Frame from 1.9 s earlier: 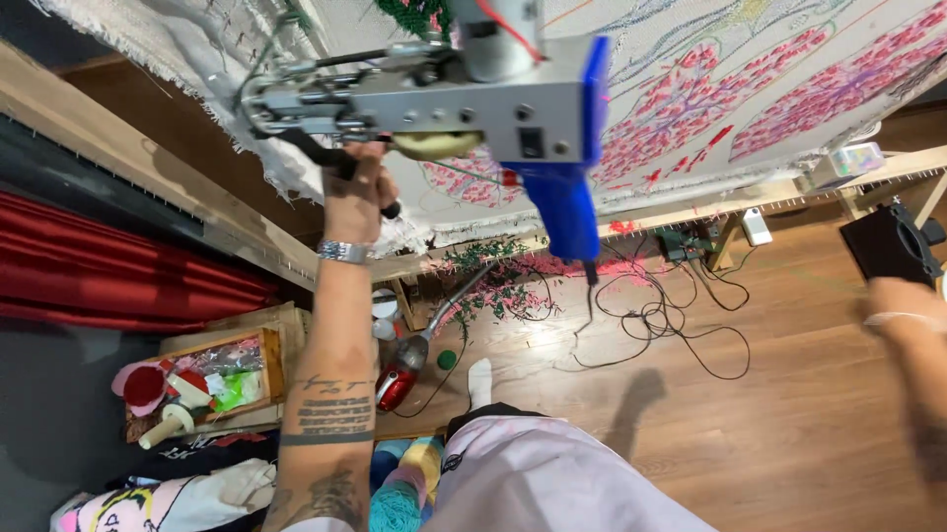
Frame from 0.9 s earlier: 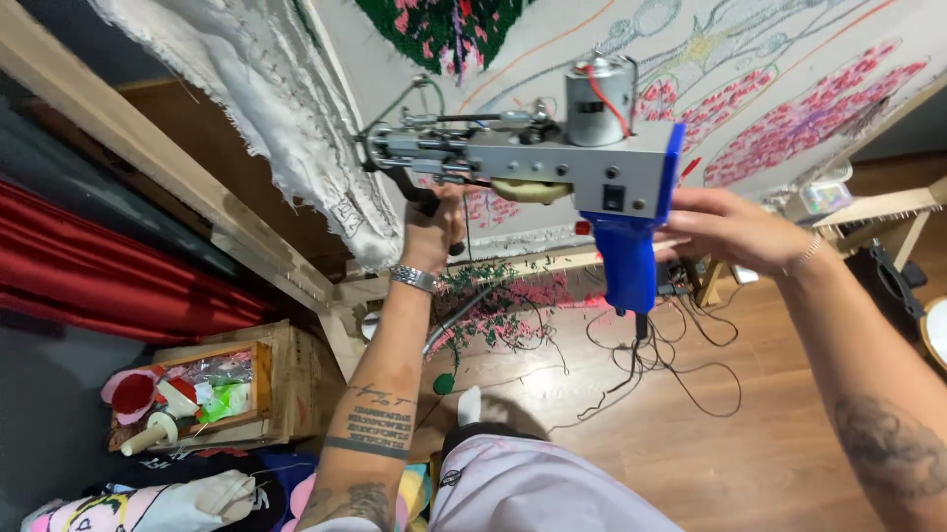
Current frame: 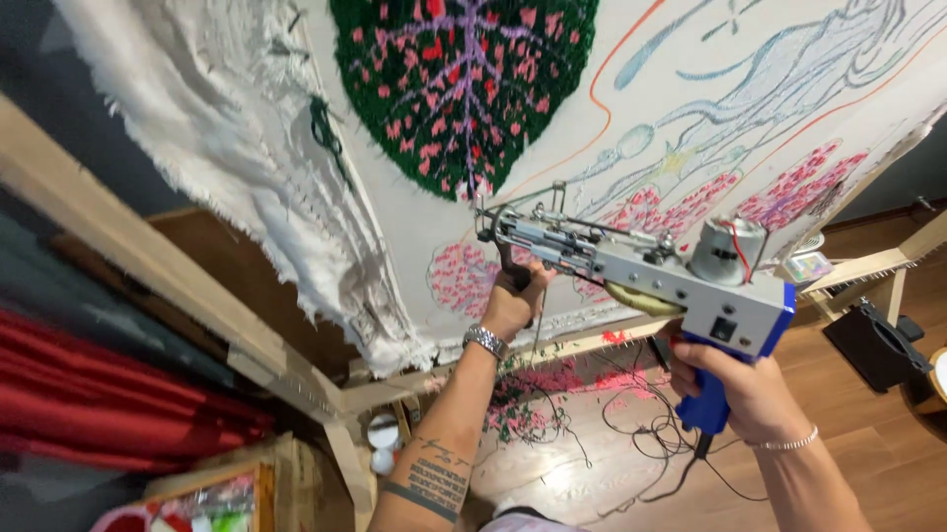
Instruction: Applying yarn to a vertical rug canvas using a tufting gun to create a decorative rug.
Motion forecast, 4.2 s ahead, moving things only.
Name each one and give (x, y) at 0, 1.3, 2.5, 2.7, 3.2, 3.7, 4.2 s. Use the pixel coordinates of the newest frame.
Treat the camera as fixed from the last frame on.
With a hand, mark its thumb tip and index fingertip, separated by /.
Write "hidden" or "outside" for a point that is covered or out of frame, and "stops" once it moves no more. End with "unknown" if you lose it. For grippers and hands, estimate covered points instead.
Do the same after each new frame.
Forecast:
silver and blue tufting gun: (654, 278) (667, 258) (605, 253) (603, 250) (611, 247) (646, 262) (697, 264)
left hand: (550, 270)/(543, 284) (571, 221)/(571, 228) (519, 197)/(491, 204) (519, 197)/(490, 201) (522, 188)/(495, 196) (553, 214)/(551, 210) (599, 235)/(600, 242)
right hand: (681, 350)/(673, 342) (668, 317)/(667, 302) (594, 312)/(595, 297) (595, 312)/(598, 300) (600, 316)/(605, 299) (638, 331)/(643, 320) (696, 350)/(697, 339)

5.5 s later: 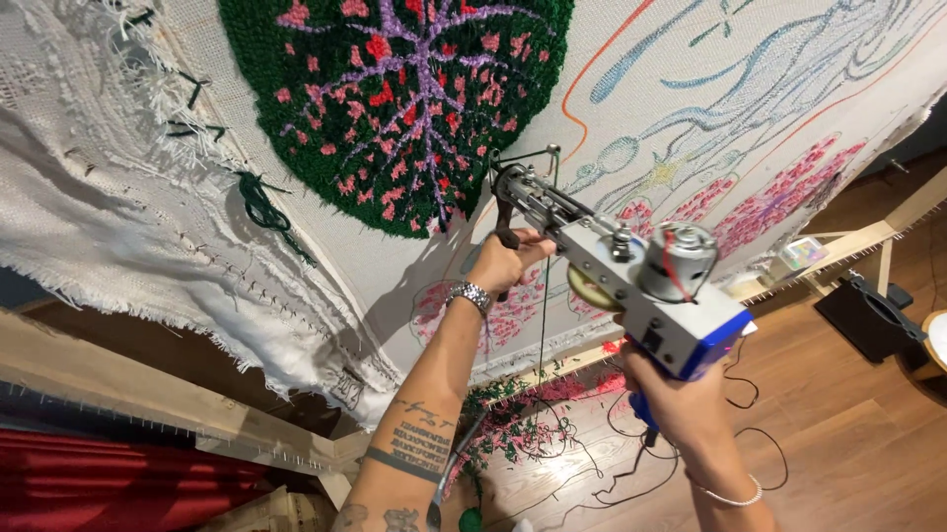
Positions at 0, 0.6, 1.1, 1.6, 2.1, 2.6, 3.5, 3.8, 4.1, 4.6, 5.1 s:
silver and blue tufting gun: (618, 275) (608, 275) (620, 275) (694, 301) (681, 300) (662, 286) (613, 283) (621, 278) (647, 282) (695, 304) (718, 306)
left hand: (552, 249)/(541, 242) (535, 238)/(524, 225) (542, 239)/(528, 226) (584, 259)/(590, 265) (581, 281)/(578, 288) (566, 270)/(569, 273) (540, 237)/(534, 240) (539, 234)/(534, 228) (549, 251)/(548, 234) (596, 264)/(585, 243) (595, 268)/(602, 261)
right hand: (628, 356)/(638, 344) (608, 351)/(612, 337) (620, 356)/(625, 343) (710, 387)/(707, 364) (700, 386)/(700, 372) (679, 368)/(673, 345) (616, 354)/(621, 343) (620, 353)/(623, 340) (661, 360)/(661, 344) (713, 387)/(709, 361) (737, 395)/(724, 369)

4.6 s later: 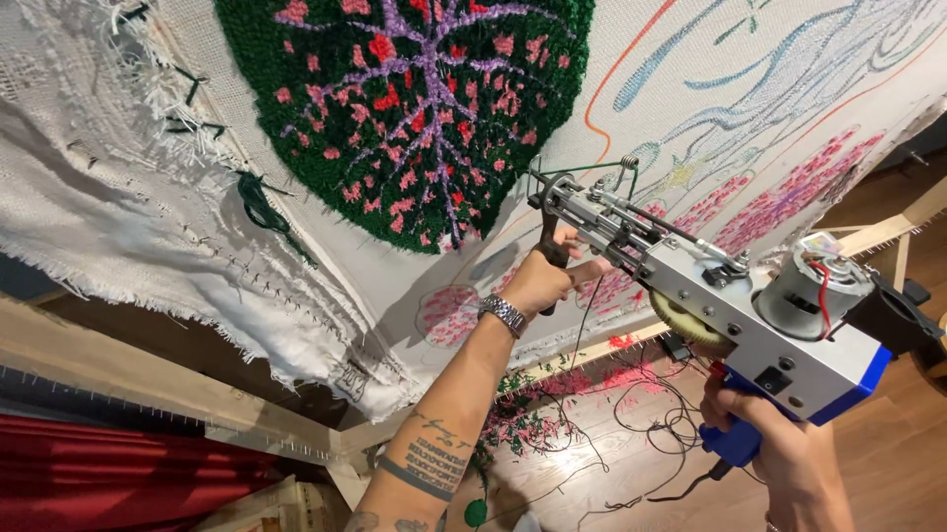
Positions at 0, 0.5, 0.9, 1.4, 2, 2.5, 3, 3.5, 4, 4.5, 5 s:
silver and blue tufting gun: (710, 310) (736, 314) (751, 310) (706, 295) (688, 279) (647, 280) (631, 285) (641, 290) (706, 298) (755, 309) (763, 326)
left hand: (606, 268)/(595, 246) (607, 273)/(614, 265) (620, 279)/(622, 284) (602, 282)/(606, 284) (588, 278)/(582, 284) (565, 243)/(565, 254) (550, 241)/(547, 243) (548, 239)/(544, 230) (595, 260)/(600, 264) (577, 249)/(560, 233) (512, 182)/(506, 176)
right hand: (729, 398)/(725, 370) (755, 407)/(741, 378) (770, 406)/(750, 378) (736, 385)/(711, 353) (712, 366)/(695, 340) (656, 361)/(656, 335) (632, 364)/(634, 348) (640, 366)/(642, 352) (723, 391)/(712, 366) (771, 411)/(752, 374) (776, 424)/(756, 388)

